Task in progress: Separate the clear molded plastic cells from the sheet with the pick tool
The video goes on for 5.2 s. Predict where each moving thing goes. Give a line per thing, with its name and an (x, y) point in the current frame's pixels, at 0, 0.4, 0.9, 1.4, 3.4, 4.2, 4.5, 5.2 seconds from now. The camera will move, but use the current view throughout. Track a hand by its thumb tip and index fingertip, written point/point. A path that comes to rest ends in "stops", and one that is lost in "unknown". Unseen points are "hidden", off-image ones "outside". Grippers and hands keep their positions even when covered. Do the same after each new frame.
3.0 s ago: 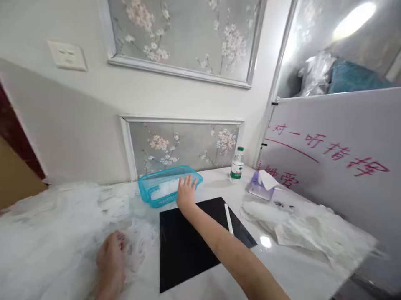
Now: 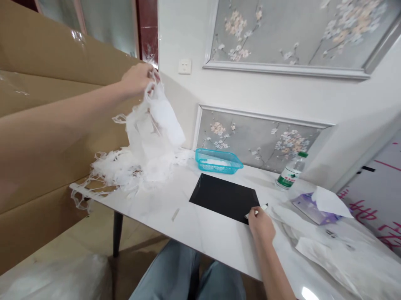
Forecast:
white pick tool: (257, 211) (262, 210) (259, 213) (266, 208) (240, 187) (242, 183) stops
clear molded plastic cell sheet: (154, 129) (203, 184) (189, 198) (193, 197) (214, 214) (204, 209) stops
left hand: (155, 79)/(151, 82) (201, 136)/(202, 136) (178, 180)/(182, 170) (206, 190)/(208, 186) (212, 181)/(208, 187) (195, 173)/(194, 172) (191, 177)/(196, 172) (206, 190)/(208, 187)
right hand: (254, 210)/(251, 211) (258, 209)/(260, 215) (261, 204)/(264, 210) (256, 200)/(261, 204) (245, 173)/(233, 174) (242, 173)/(236, 175) (231, 173)/(232, 174) (232, 173)/(233, 175)

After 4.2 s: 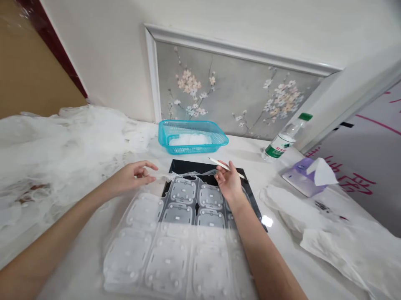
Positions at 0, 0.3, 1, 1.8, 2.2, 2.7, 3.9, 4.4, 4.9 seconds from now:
white pick tool: (226, 167) (224, 168) (226, 170) (225, 167) (212, 187) (205, 188) (208, 177) (214, 171) (214, 194)
left hand: (155, 178)/(156, 172) (150, 184)/(159, 170) (179, 200)/(181, 192) (180, 199)/(183, 185) (178, 200)/(184, 183) stops
right hand: (229, 160)/(220, 163) (214, 164)/(215, 164) (216, 164)/(216, 165) (208, 167)/(208, 165) (190, 193)/(193, 192) (189, 192)/(191, 195) (209, 179)/(206, 165) (202, 180)/(204, 184) (194, 191)/(191, 184)

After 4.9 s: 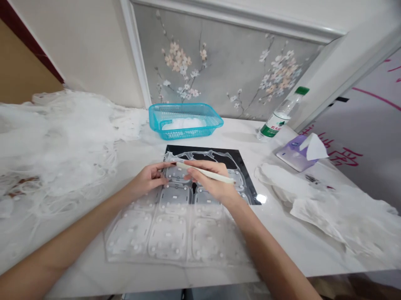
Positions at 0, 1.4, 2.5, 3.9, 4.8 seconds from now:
white pick tool: (207, 173) (204, 182) (202, 190) (203, 189) (199, 188)
right hand: (187, 172)/(184, 166) (181, 183)/(187, 183) (182, 187)/(183, 188) (187, 186)/(185, 189) (183, 185)/(183, 189)

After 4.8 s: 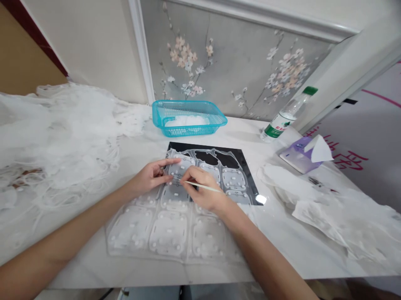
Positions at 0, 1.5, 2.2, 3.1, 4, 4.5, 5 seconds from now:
right hand: (185, 182)/(186, 186) (184, 181)/(187, 183) (184, 183)/(185, 185) (186, 181)/(188, 184) (186, 182)/(188, 185) (189, 182)/(191, 185) (192, 182)/(194, 184)

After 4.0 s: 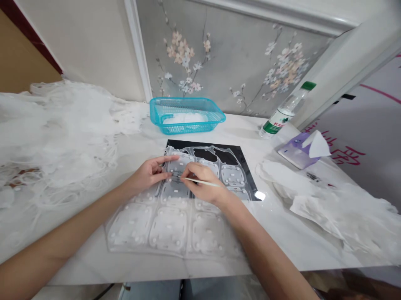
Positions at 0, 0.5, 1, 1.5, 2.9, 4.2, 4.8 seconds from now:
white pick tool: (200, 182) (205, 179) (207, 178) (211, 175) (219, 171) (203, 183) (207, 181)
right hand: (184, 179)/(186, 182) (187, 179)/(189, 182) (190, 179)/(192, 181) (193, 177)/(195, 180) (191, 172)/(196, 175) (189, 180)/(186, 185) (192, 181)/(191, 184)

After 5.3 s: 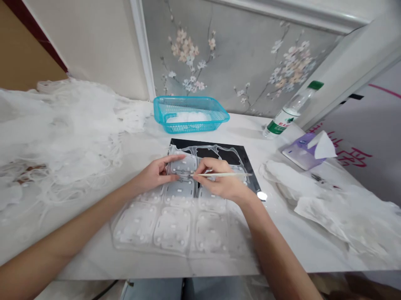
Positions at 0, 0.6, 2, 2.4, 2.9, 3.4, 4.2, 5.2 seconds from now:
white pick tool: (219, 175) (224, 184) hidden (243, 157) (226, 169) (225, 166) (247, 150) (299, 157)
clear molded plastic cell sheet: (184, 208) (184, 208) (186, 212) (185, 211) (183, 209) (170, 198) (181, 196) (181, 197)
single clear plastic cell: (183, 165) (184, 168) hidden hidden (210, 148) stops
left hand: (182, 177)/(184, 157) (182, 179)/(188, 169) (184, 182)/(186, 160) (183, 182)/(186, 174) (174, 176)/(182, 171) (154, 156)/(156, 142) (191, 166)/(190, 148) (195, 172)/(195, 166)
right hand: (198, 176)/(201, 178) (209, 156)/(203, 148) unknown

